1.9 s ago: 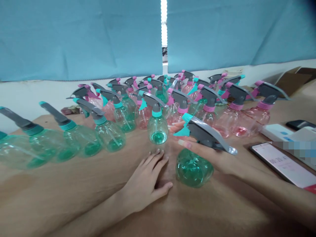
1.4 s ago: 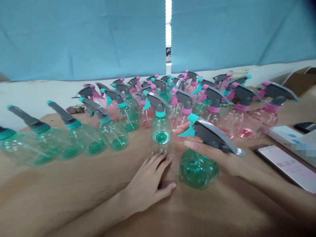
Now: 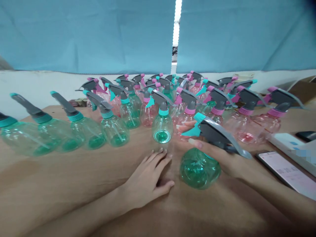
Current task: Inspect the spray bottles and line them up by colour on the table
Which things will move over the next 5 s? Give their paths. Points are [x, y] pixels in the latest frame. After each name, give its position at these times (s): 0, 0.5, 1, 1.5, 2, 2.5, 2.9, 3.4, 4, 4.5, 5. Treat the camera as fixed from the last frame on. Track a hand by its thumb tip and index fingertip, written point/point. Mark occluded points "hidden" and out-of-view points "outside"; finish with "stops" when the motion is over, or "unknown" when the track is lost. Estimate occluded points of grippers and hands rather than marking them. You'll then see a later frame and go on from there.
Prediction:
right hand: [191, 141]/[183, 130] [190, 143]/[180, 128] [190, 143]/[183, 128] [192, 139]/[189, 138] [196, 137]/[211, 148] [192, 141]/[184, 135] [192, 141]/[186, 135] [192, 142]/[185, 135] [192, 141]/[186, 135] [193, 139]/[187, 137] [195, 139]/[218, 149]

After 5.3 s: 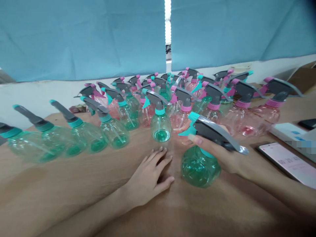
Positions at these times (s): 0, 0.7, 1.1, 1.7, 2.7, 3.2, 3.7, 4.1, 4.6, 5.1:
green spray bottle with grey and teal trigger: [202, 157] [202, 157] [202, 160] [202, 161] [201, 161] [201, 162] [202, 164] [200, 159] [172, 153] [134, 132]
right hand: [190, 138]/[187, 138] [187, 141]/[179, 127] [183, 150]/[176, 132] [184, 151]/[180, 147] unknown

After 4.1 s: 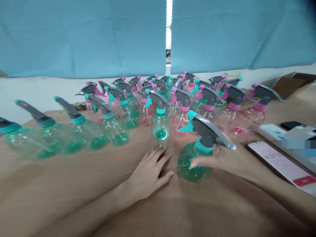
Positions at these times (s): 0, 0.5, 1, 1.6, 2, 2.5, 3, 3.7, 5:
green spray bottle with grey and teal trigger: [198, 152] [173, 148] [137, 130] [137, 123] [137, 122] stops
green spray bottle with grey and teal trigger: [160, 119] [160, 119] [160, 119] [160, 119] [160, 119] [160, 119] [160, 120] [164, 133] [197, 165]
left hand: [172, 174]/[171, 155] [143, 183]/[149, 173] [131, 187]/[139, 177] [129, 183]/[137, 174] [128, 183]/[136, 173] [127, 182]/[136, 174] [128, 178]/[136, 172] [157, 157]/[149, 143] [199, 192]/[186, 155]
right hand: [187, 161]/[187, 131] [167, 156]/[173, 140] [130, 133]/[139, 123] [131, 125]/[138, 119] [131, 127]/[139, 114] [148, 131]/[150, 122] [158, 121]/[166, 110] [157, 137]/[169, 126] [185, 150]/[182, 140]

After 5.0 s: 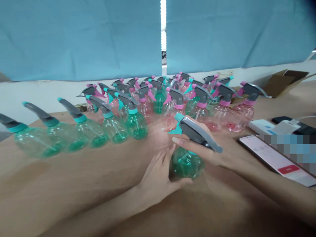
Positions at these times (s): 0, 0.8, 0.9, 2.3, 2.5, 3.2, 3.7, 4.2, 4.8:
green spray bottle with grey and teal trigger: [188, 157] [181, 141] [181, 142] [180, 145] [180, 145] [182, 144] [184, 142] [182, 142] [180, 142]
left hand: [191, 182]/[180, 149] [162, 169]/[162, 151] [162, 168]/[161, 150] [161, 168]/[162, 151] stops
right hand: [175, 141]/[172, 133] [176, 131]/[186, 140] [176, 132]/[185, 142] [173, 137]/[168, 141] unknown

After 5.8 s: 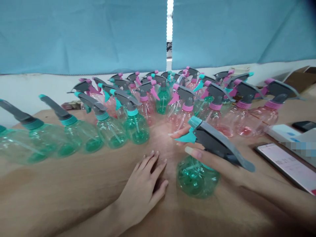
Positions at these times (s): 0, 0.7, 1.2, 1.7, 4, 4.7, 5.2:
right hand: [186, 154]/[171, 140] [187, 150]/[180, 147] [188, 152]/[177, 143] [188, 152]/[178, 139] [192, 153]/[186, 152] [185, 151]/[176, 142] [187, 156]/[179, 145]

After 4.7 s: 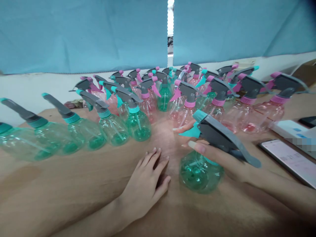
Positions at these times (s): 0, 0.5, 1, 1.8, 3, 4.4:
green spray bottle with grey and teal trigger: [203, 161] [204, 161] [203, 161] [205, 161] hidden [162, 118]
left hand: [167, 177]/[168, 159] [167, 177]/[169, 160] [167, 177]/[168, 159] [167, 176]/[169, 159] [168, 176]/[168, 160] [165, 186]/[168, 172]
right hand: [188, 147]/[178, 138] [190, 151]/[181, 141] [190, 150]/[181, 142] [188, 140]/[189, 146] unknown

